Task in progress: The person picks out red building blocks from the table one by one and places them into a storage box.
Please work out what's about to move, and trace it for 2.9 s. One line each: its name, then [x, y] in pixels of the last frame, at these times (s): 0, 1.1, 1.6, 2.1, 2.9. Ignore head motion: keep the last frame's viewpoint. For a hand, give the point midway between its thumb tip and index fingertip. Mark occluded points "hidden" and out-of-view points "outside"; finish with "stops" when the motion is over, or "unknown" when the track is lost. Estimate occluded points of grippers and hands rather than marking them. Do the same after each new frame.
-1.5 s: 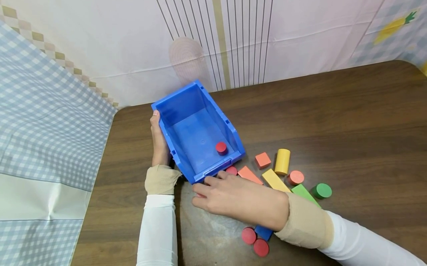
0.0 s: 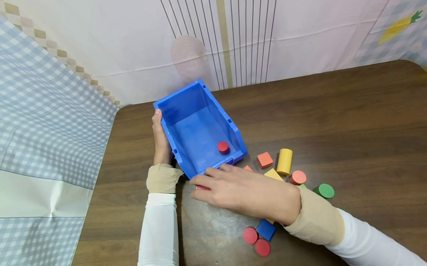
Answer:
red cube block: [202, 188] [206, 166] [203, 159] [201, 160] [199, 160]
right hand: [208, 195] [205, 178] [204, 171] [202, 169] [200, 164]

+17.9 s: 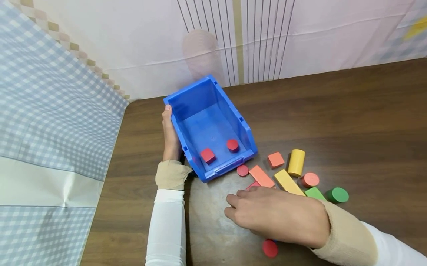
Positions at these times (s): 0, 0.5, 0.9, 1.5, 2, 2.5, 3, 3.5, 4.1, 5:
red cylinder block: hidden hidden hidden hidden hidden hidden [238, 176] [235, 168] [234, 159] [233, 147]
right hand: [249, 217] [244, 215] [241, 214] [244, 204] [246, 197] [244, 187] [246, 183] [242, 175] [237, 169] [234, 156]

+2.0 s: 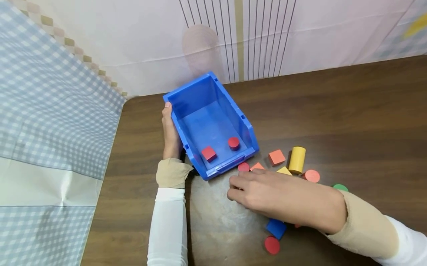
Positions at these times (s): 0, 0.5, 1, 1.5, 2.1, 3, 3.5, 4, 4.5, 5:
red cylinder block: hidden hidden [240, 175] [237, 166] [236, 158] [235, 145] [234, 142] [233, 142] [232, 142] [231, 138]
right hand: [248, 196] [246, 186] [248, 182] [245, 173] [240, 167] [236, 155] [236, 152] [236, 147] [234, 146] [233, 140]

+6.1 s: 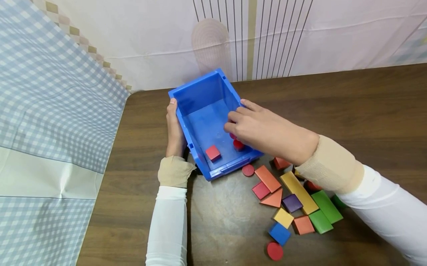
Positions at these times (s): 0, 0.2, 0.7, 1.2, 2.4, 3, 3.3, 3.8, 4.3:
right hand: [237, 135] [234, 135] [229, 134] [227, 130] [225, 123] [231, 122] [232, 123] [232, 124] [221, 125]

